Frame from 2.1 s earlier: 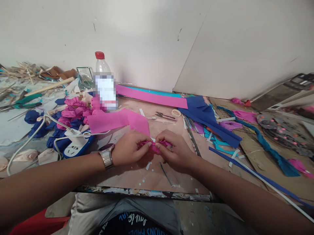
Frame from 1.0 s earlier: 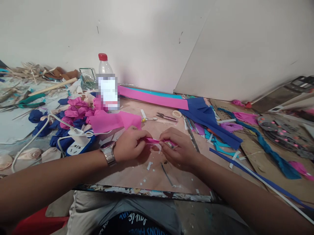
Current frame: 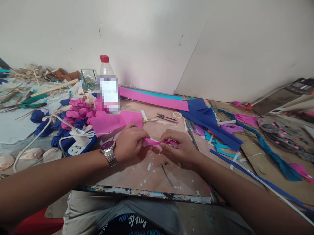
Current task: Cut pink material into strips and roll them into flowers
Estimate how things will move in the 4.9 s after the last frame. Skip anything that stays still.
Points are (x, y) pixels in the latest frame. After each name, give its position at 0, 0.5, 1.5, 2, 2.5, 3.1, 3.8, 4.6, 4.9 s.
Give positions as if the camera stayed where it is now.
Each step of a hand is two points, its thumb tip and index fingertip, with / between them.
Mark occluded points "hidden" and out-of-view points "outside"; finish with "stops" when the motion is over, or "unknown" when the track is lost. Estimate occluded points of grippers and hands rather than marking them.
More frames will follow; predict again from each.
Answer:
left hand: (141, 137)/(149, 141) (144, 140)/(148, 139) (139, 134)/(149, 132) (151, 145)/(155, 139) (154, 146)/(155, 145) (153, 145)/(154, 146) (153, 146)/(155, 146) stops
right hand: (159, 144)/(159, 145) (168, 131)/(168, 133) (166, 137)/(166, 138) (161, 140)/(161, 141) (157, 145)/(156, 145) (157, 146)/(156, 147) (158, 143)/(158, 146) (156, 146)/(155, 146) (155, 146)/(154, 147)

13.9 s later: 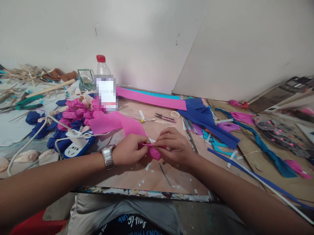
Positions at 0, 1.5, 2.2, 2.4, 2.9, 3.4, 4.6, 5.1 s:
right hand: (155, 146)/(152, 146) (154, 145)/(152, 146) (156, 148)/(156, 150) (156, 147)/(157, 151) (157, 148)/(157, 151) (159, 146)/(158, 148) (156, 148)/(155, 150) (155, 146)/(153, 147)

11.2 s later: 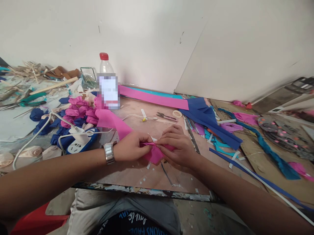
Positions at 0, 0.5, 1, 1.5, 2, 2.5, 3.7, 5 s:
pink fabric strip: (125, 130) (125, 129) (126, 126) (126, 129) (126, 128) (130, 125) (129, 127) (127, 122)
left hand: (149, 149)/(152, 151) (146, 148)/(151, 150) (149, 148)/(149, 150) (154, 145)/(150, 152) (153, 146)/(153, 149) (153, 145)/(150, 147) (151, 146)/(150, 149) (141, 139)/(150, 133)
right hand: (156, 144)/(155, 145) (157, 144)/(153, 143) (158, 143)/(156, 144) (157, 145)/(154, 147) (156, 144)/(155, 145) (157, 144)/(157, 145) (158, 144)/(158, 146) (160, 137)/(162, 139)

